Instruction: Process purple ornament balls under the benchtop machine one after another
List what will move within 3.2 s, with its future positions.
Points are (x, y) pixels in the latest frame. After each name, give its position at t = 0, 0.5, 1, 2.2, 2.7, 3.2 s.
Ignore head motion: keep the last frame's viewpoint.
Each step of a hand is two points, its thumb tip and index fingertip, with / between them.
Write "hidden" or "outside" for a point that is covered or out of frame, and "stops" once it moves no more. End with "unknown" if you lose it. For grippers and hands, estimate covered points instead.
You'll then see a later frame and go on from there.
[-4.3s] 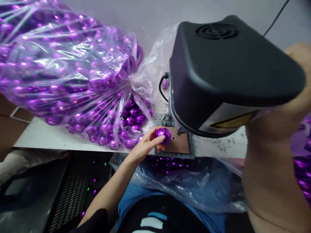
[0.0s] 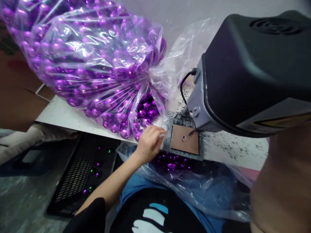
purple ornament ball: hidden (156, 133) (177, 137) (187, 137) stops
red-handled drill press lever: hidden hidden hidden outside (295, 156) (265, 161)
left hand: (159, 137)/(161, 135) (147, 136)/(152, 131) (175, 143)/(173, 133) (186, 143)/(184, 135) stops

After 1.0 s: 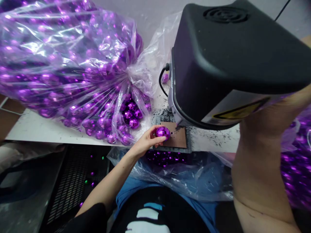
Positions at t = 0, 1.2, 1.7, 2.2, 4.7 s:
purple ornament ball: (163, 134) (173, 132) (174, 133) (174, 132) (173, 173)
red-handled drill press lever: hidden outside (257, 139) (235, 147) hidden
left hand: (161, 140)/(159, 130) (174, 137)/(171, 130) (174, 138)/(172, 130) (174, 138)/(172, 131) (168, 136)/(166, 126)
right hand: (298, 64)/(255, 76) (299, 72)/(252, 91) (232, 134)/(231, 129) (224, 145)/(219, 141) (275, 68)/(254, 82)

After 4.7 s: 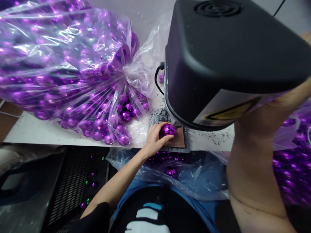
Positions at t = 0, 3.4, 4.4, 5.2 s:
purple ornament ball: (168, 131) (158, 171) hidden hidden
open clear plastic bag with some balls: (173, 173) (173, 173) (167, 181) (168, 179)
left hand: (167, 136)/(164, 126) (158, 174)/(156, 163) (141, 182)/(136, 188) (143, 190)/(149, 196)
right hand: (272, 64)/(251, 79) (187, 163)/(186, 150) (188, 176)/(187, 178) (182, 179)/(175, 176)

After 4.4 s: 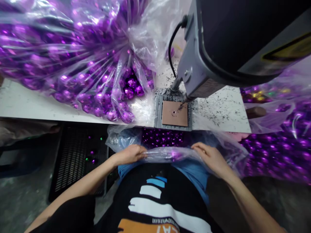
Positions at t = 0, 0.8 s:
left hand: (142, 157)/(137, 162) (147, 161)/(151, 166)
right hand: (186, 151)/(183, 154) (181, 153)/(174, 151)

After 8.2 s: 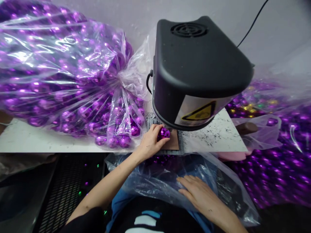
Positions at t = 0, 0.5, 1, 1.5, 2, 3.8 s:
red-handled drill press lever: (253, 67) hidden hidden hidden hidden (209, 154)
right hand: (174, 189)/(170, 182) (177, 183)/(172, 175) (197, 171)/(189, 156) (230, 67)/(213, 72) (224, 69)/(221, 86) (188, 145)/(187, 140)

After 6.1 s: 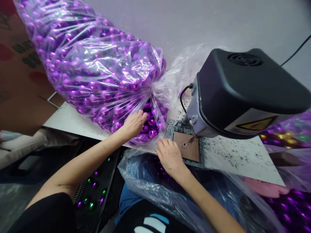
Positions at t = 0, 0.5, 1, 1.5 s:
purple ornament ball: hidden (155, 126) (174, 139) (182, 139)
left hand: (138, 122)/(140, 120) (156, 130)/(153, 120) (172, 136)/(170, 138) (179, 142)/(176, 133)
right hand: (150, 150)/(151, 146) (161, 178)/(156, 170) (214, 178)/(201, 162) (225, 169)/(213, 158)

